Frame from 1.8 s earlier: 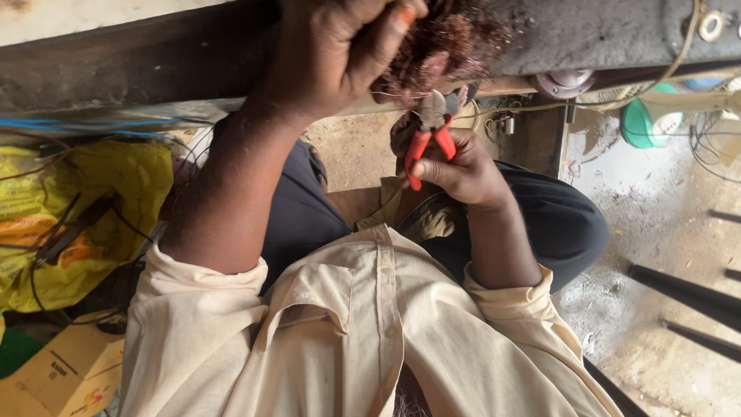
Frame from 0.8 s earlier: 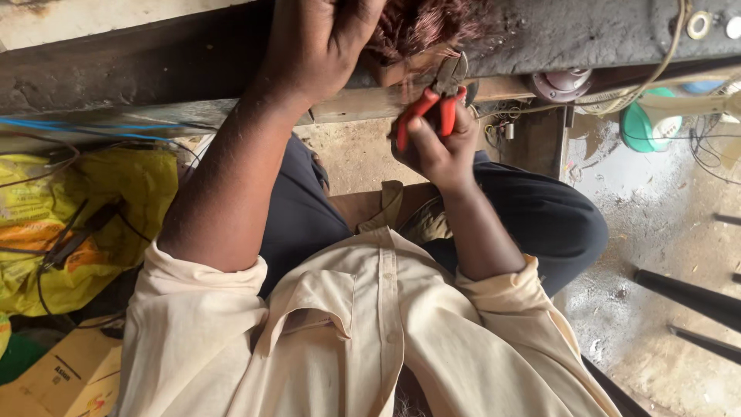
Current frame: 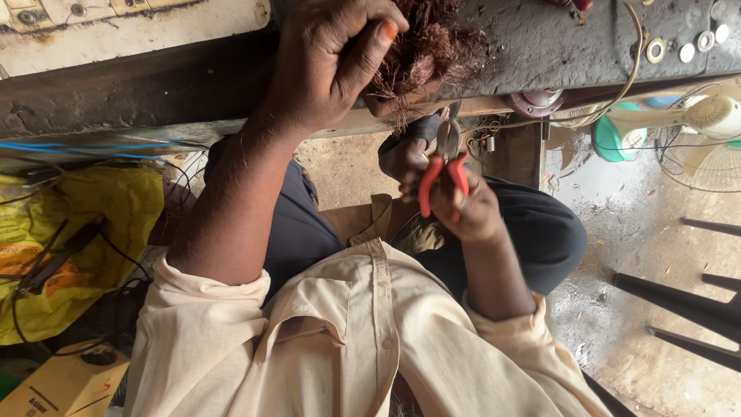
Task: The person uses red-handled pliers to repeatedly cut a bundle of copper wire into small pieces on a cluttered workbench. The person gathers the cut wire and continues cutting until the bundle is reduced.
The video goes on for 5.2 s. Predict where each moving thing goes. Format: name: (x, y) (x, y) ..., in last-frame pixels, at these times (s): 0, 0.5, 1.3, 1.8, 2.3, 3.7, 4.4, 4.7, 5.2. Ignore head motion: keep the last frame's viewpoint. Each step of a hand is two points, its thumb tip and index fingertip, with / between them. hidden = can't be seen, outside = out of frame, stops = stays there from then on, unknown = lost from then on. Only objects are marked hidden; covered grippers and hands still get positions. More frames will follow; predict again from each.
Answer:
red-handled cutting pliers: (446, 166) (433, 141) (439, 157) (437, 146) (444, 144) (426, 134) (427, 137) (436, 138) (417, 133)
tangled copper wire bundle: (423, 52) (424, 52) (425, 52) (425, 57) (424, 61) (432, 77) (437, 63) (435, 64) (423, 61)
left hand: (389, 23)/(394, 28) (392, 30)/(397, 27) (391, 35)/(396, 34) (395, 46)/(398, 48) (400, 53)/(398, 56) (400, 52)/(412, 46) (397, 49)/(403, 46) (392, 51)/(401, 50) (407, 78)/(396, 51)
right hand: (458, 195)/(429, 160) (426, 172)/(417, 155) (433, 186)/(429, 167) (435, 181)/(432, 165) (449, 180)/(447, 154) (405, 125)/(417, 108) (415, 160)/(411, 142) (425, 159)/(423, 148) (386, 144)/(386, 140)

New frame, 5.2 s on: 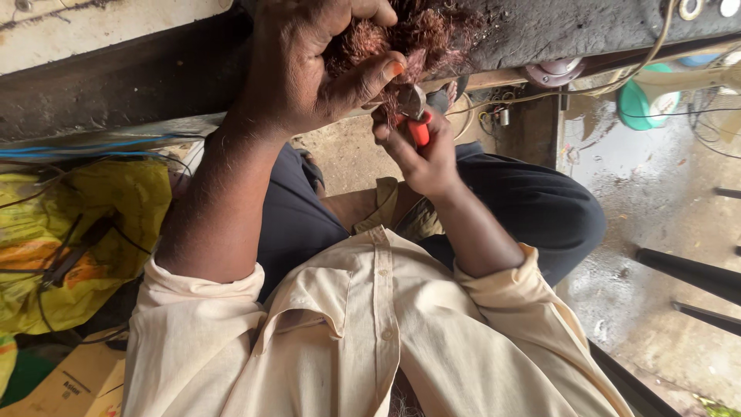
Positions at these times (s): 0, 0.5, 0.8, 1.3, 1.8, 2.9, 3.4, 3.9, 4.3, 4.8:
red-handled cutting pliers: (416, 118) (402, 121) (388, 115) (392, 120) (398, 129) (472, 184) (456, 182) (400, 168) (395, 173) (419, 168)
tangled copper wire bundle: (411, 41) (434, 46) (413, 37) (400, 15) (417, 23) (413, 43) (410, 51) (407, 48) (415, 46) (415, 56)
left hand: (393, 61)/(380, 30) (389, 40)/(380, 30) (382, 30)/(371, 19) (366, 20)/(360, 4) (372, 24)/(368, 11) (381, 40)/(372, 22) (384, 51)/(378, 34) (380, 55)/(377, 30) (393, 65)/(391, 40) (392, 81)/(389, 57)
right hand: (383, 132)/(383, 126) (365, 125)/(372, 106) (355, 139)/(368, 120) (395, 129)/(433, 95) (397, 136)/(434, 108) (443, 221)/(437, 165) (430, 233)/(423, 175) (391, 215)/(383, 180) (398, 215)/(390, 174) (420, 207)/(413, 176)

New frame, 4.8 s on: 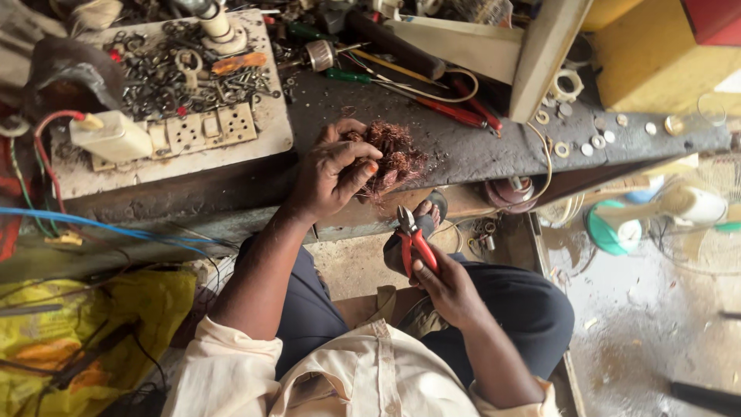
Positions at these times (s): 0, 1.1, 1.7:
red-handled cutting pliers: (412, 239) (414, 219) (408, 220)
right hand: (415, 265)/(410, 247) (419, 248)/(413, 226) (404, 248)/(395, 230)

